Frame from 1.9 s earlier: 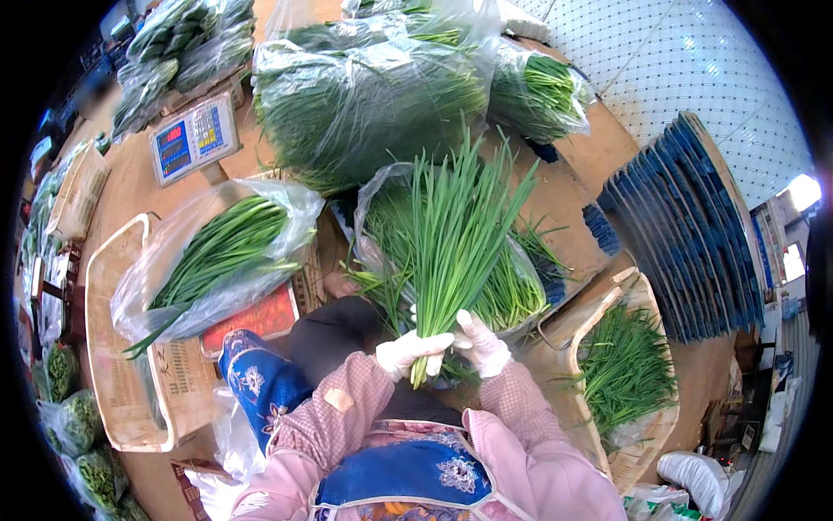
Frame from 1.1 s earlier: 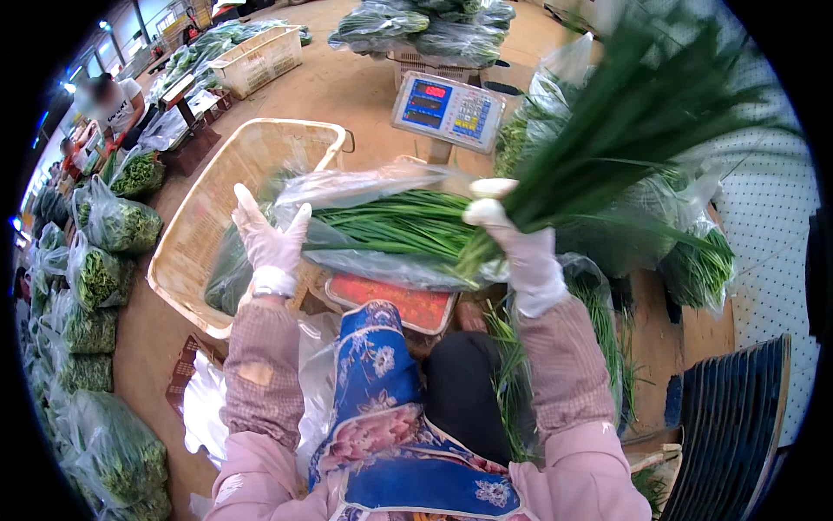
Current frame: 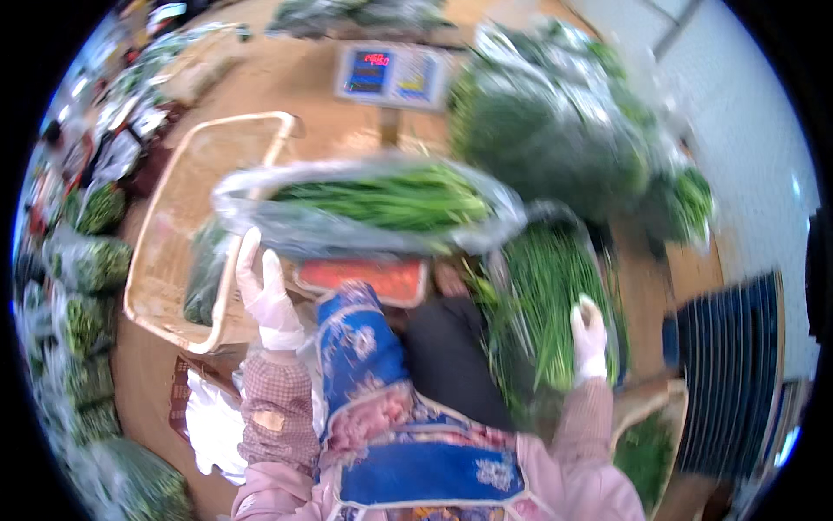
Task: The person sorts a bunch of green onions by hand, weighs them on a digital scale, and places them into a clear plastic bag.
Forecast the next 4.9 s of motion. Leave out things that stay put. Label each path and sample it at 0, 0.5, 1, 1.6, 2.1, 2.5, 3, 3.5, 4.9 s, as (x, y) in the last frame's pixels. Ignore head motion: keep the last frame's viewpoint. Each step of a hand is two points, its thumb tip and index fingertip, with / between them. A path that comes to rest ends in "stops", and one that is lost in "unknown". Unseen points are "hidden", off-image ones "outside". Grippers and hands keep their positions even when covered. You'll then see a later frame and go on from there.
bunch of green onions: hidden hidden hidden (555, 316) (555, 310) (603, 291) (604, 329) (581, 307) (550, 306)
left hand: (268, 257)/(255, 237) (505, 360)/(511, 351) (520, 341)/(524, 349) (521, 345)/(522, 350) (521, 343)/(524, 351) (521, 344)/(522, 350) (524, 346)/(525, 352) (545, 348)/(545, 357) (528, 366)/(528, 360)
right hand: (573, 313)/(581, 299) (524, 361)/(511, 372) (556, 372)/(563, 366) (554, 365)/(560, 364) (551, 358)/(561, 354) (596, 358)/(598, 350) (603, 370)/(598, 366) (558, 355)/(546, 344) (540, 340)/(542, 349)

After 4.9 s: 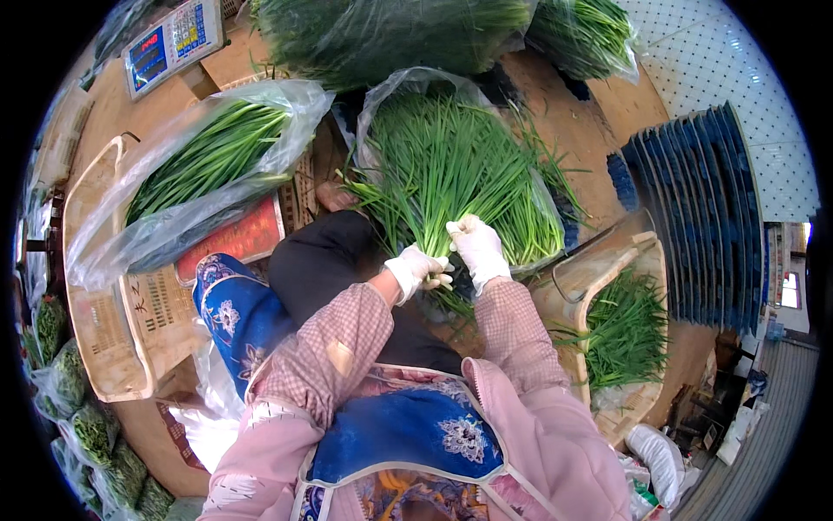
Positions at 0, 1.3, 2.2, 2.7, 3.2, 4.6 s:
clear plastic bag of green onions: (199, 180) (199, 180) (199, 180) (199, 180) (199, 180) (171, 192)
bunch of green onions: (449, 182) (474, 162) (473, 172) (509, 138) (502, 76) (194, 173)
left hand: (446, 260)/(447, 252) (464, 253)/(472, 255) (462, 279)/(469, 273) (453, 296)/(445, 300) (323, 206)/(346, 229) (85, 311)/(96, 273)
right hand: (449, 225)/(458, 234) (440, 258)/(457, 233) (478, 250)/(443, 231) (465, 192)/(453, 171) (450, 191)/(453, 168) (306, 117)/(357, 65)

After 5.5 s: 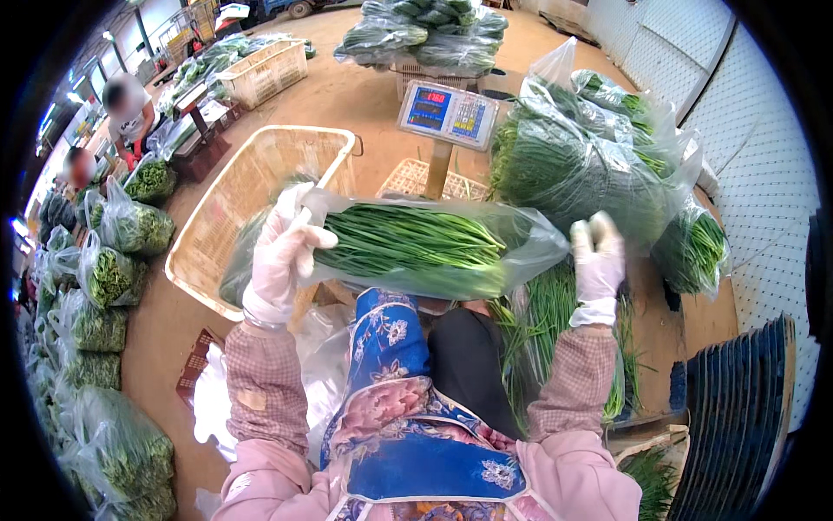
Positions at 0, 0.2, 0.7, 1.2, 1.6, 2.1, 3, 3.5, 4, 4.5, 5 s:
clear plastic bag of green onions: (416, 245) (394, 259) (403, 263) (403, 265) (387, 266) (402, 275) (400, 271) (386, 269) (373, 270) (380, 264) (382, 261)
small handful of green onions: hidden hidden hidden (412, 274) (400, 229) (430, 251) hidden hidden hidden hidden hidden
left hand: (303, 214)/(314, 191) (305, 246)/(307, 220) (296, 259)/(297, 231) (295, 258)/(300, 233) (292, 253)/(296, 232) (292, 256)/(291, 238) (304, 273)/(291, 263) (401, 267)/(422, 260) (497, 296)/(507, 312) (445, 210)/(453, 210) (458, 265)/(465, 259)
right hand: (582, 225)/(583, 224) (444, 259)/(440, 247) (469, 252)/(470, 240) (454, 303)/(466, 295) (455, 243)/(465, 245) (515, 296)/(504, 277) (554, 332)/(580, 304) (517, 260)/(487, 259) (470, 267)/(444, 270) (473, 294)/(471, 302) (453, 241)/(440, 226)

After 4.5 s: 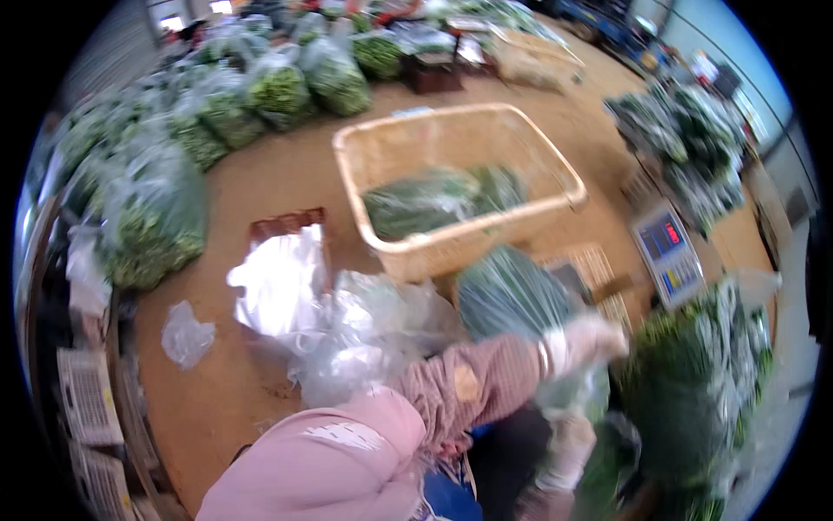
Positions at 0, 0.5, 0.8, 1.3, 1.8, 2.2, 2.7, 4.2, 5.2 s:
clear plastic bag of green onions: (527, 319) (526, 321) (534, 332) (531, 334) (544, 201) (455, 193) (429, 204) stops
empty clear plastic bag: hidden hidden hidden (436, 299) (436, 299) (436, 299) (396, 309) (541, 365) (530, 350)
left hand: (621, 338)/(624, 342) (595, 393)/(600, 390) (582, 313)/(584, 323) (539, 341)/(556, 324) (573, 130)/(575, 123) (453, 181)/(451, 179) (394, 341)/(394, 323) (441, 337)/(445, 315) (497, 346)/(500, 340)
right hand: (571, 413)/(561, 415) (610, 373)/(608, 348) (546, 416)/(543, 410) (584, 438)/(586, 429) (586, 443)/(587, 433) (574, 430)/(573, 421) (536, 378)/(542, 355) (541, 367)/(535, 363) (578, 374)/(578, 360)

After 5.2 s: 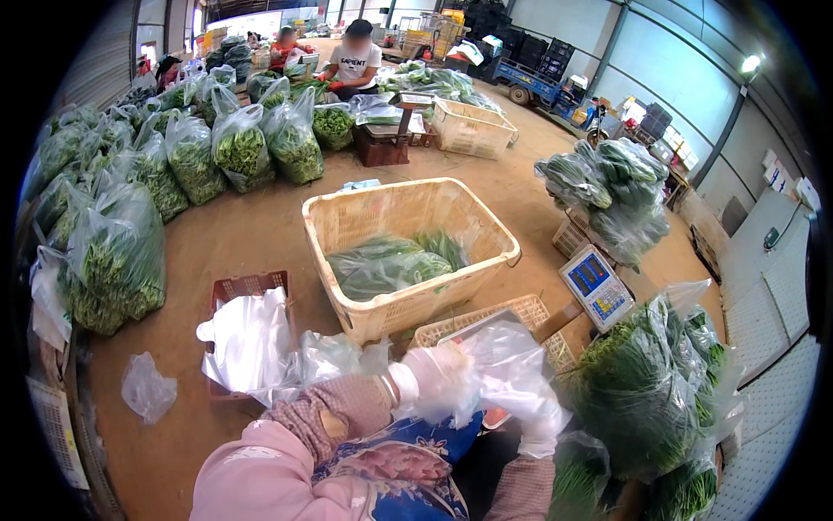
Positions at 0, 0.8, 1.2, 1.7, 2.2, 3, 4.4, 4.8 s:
empty clear plastic bag: (495, 371) (466, 347) (480, 355) (483, 367) (497, 373) (461, 371) (510, 369) (510, 369)
left hand: (465, 374)/(467, 370) (414, 285)/(419, 263) (382, 309)/(380, 301) (402, 241)/(429, 229) (414, 362)/(403, 342) (365, 263)/(370, 261) (552, 446)/(556, 439) outside
right hand: (535, 396)/(533, 385) (566, 377)/(569, 360) (615, 368)/(616, 364) (572, 397)/(582, 381) (609, 392)/(619, 372) (566, 391)/(563, 380) outside outside

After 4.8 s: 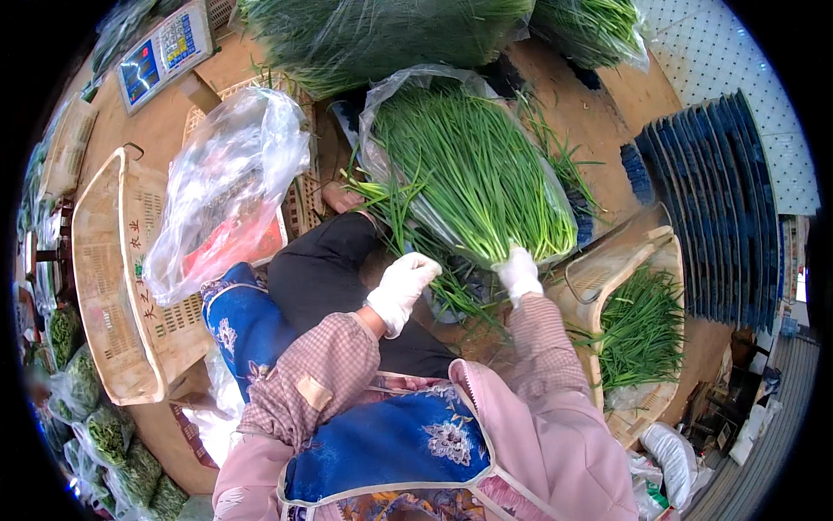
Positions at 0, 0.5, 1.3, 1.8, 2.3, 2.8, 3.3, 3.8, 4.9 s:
bunch of green onions: (484, 202) (432, 175) (391, 166) (415, 164) (418, 179) (465, 173) (456, 166) (414, 155) (465, 165)
left hand: (440, 267)/(439, 270) (462, 238)/(455, 251) (421, 212)/(427, 214) (434, 224)/(430, 225) (452, 237)/(444, 228) (440, 253)/(437, 231) (440, 242)/(433, 240) (435, 208)/(424, 209) (403, 208)/(388, 214)
right hand: (495, 266)/(515, 239) (440, 258)/(446, 244) (483, 228)/(493, 218) (509, 235)/(504, 232) (424, 254)/(422, 243) (439, 215)/(429, 211) (438, 220)/(432, 214) (423, 245)/(447, 223) (473, 255)/(476, 235)

